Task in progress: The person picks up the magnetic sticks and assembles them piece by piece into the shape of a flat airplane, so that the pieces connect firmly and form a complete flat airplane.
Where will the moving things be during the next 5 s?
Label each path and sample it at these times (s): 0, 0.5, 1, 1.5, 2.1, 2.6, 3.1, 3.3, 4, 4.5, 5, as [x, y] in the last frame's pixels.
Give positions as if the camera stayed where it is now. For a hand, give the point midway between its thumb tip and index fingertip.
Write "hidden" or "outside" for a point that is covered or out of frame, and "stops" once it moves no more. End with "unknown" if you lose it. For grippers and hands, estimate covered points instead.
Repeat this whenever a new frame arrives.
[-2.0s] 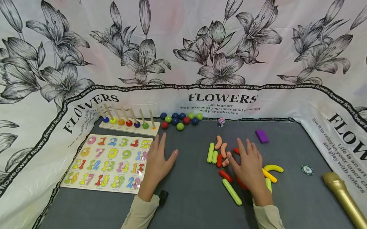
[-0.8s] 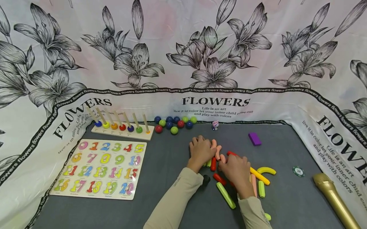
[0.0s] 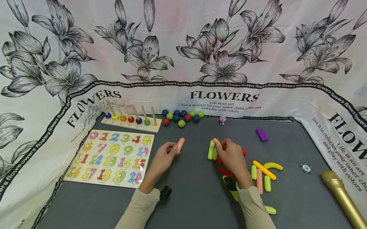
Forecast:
pink curved magnetic stick: [180, 145] [169, 153] [169, 151] [174, 152] [166, 165] [165, 162] stops
pink curved magnetic stick: [217, 144] [192, 147] [185, 151] [184, 151] [172, 147] [166, 145] stops
short red magnetic stick: [244, 152] [244, 152] [244, 152] [244, 152] [244, 152] [244, 152] [244, 152] [244, 152] [240, 148] [242, 146] [214, 136]
left hand: [181, 145] [170, 152] [172, 152] [176, 154] [170, 155] [164, 155] [165, 149] stops
right hand: [219, 145] [195, 149] [189, 153] [189, 153] [179, 147] [186, 144] [201, 140] [209, 138] [241, 149] [245, 148] [218, 139]

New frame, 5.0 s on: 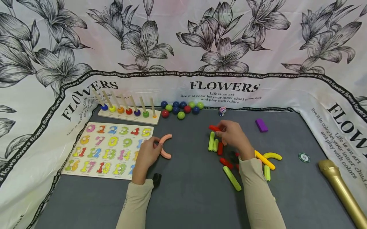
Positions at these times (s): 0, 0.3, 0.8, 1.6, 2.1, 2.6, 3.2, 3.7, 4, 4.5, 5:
short red magnetic stick: [215, 128] [198, 130] [185, 135] [178, 136] stops
short red magnetic stick: [227, 163] [227, 163] [227, 163] [227, 163] [226, 162] [225, 161] [224, 159] [210, 153] [193, 152] [175, 156] [175, 156]
right hand: [218, 131] [202, 132] [188, 136] [185, 136] [208, 141] [225, 159] [227, 161] [212, 154] [195, 154] [177, 158] [176, 156]

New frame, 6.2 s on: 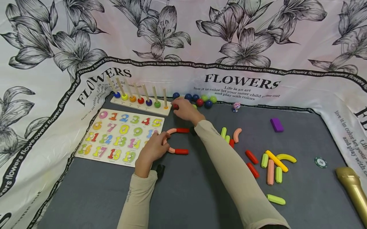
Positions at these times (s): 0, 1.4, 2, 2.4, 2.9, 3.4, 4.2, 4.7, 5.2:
red magnetic ball: [175, 106] [196, 127] stops
red magnetic ball: [200, 102] [200, 102] [200, 102] [199, 103] [198, 110] [203, 111] [211, 126] [202, 141] [196, 148]
left hand: [172, 140] [185, 128] [182, 129] [188, 147] stops
right hand: [176, 107] [195, 128] [199, 117] [201, 105] [200, 110] [203, 111] [211, 126] [201, 142] [195, 148]

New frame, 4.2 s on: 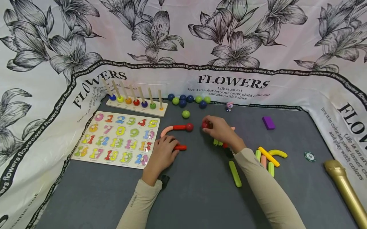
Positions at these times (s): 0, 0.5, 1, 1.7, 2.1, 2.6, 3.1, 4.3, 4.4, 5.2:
red magnetic ball: [205, 125] [197, 140] [191, 146] [191, 150] stops
short green magnetic stick: hidden [222, 138] [222, 138] [222, 138] [222, 138] [222, 138] [221, 138] [192, 121] stops
right hand: [205, 126] [196, 140] [190, 147] [199, 145] [218, 136] [229, 127] [223, 139] [194, 117] [193, 118] [213, 121]

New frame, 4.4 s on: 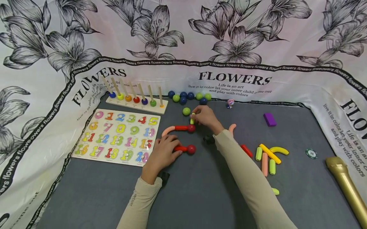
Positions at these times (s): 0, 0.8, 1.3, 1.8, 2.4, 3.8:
short red magnetic stick: [249, 163] [249, 163] [249, 163] [247, 159] [205, 157] [192, 161]
right hand: [194, 115] [213, 119] [239, 143] [247, 163] [207, 156] [197, 141]

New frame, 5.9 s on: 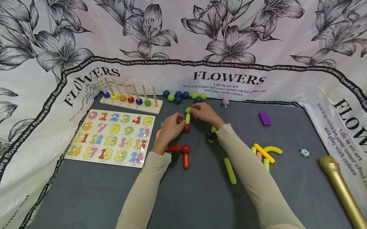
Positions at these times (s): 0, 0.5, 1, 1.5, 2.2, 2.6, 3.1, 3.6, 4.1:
pink curved magnetic stick: [227, 129] [227, 129] [227, 129] [227, 129] [227, 129] [227, 129] [227, 129] [225, 129] [205, 107]
left hand: [187, 119] [183, 132] [190, 112] [193, 110] [192, 112] stops
right hand: [193, 109] [204, 110] [214, 115] [228, 136] [243, 141] [254, 146] [249, 137] [226, 130] [207, 109]

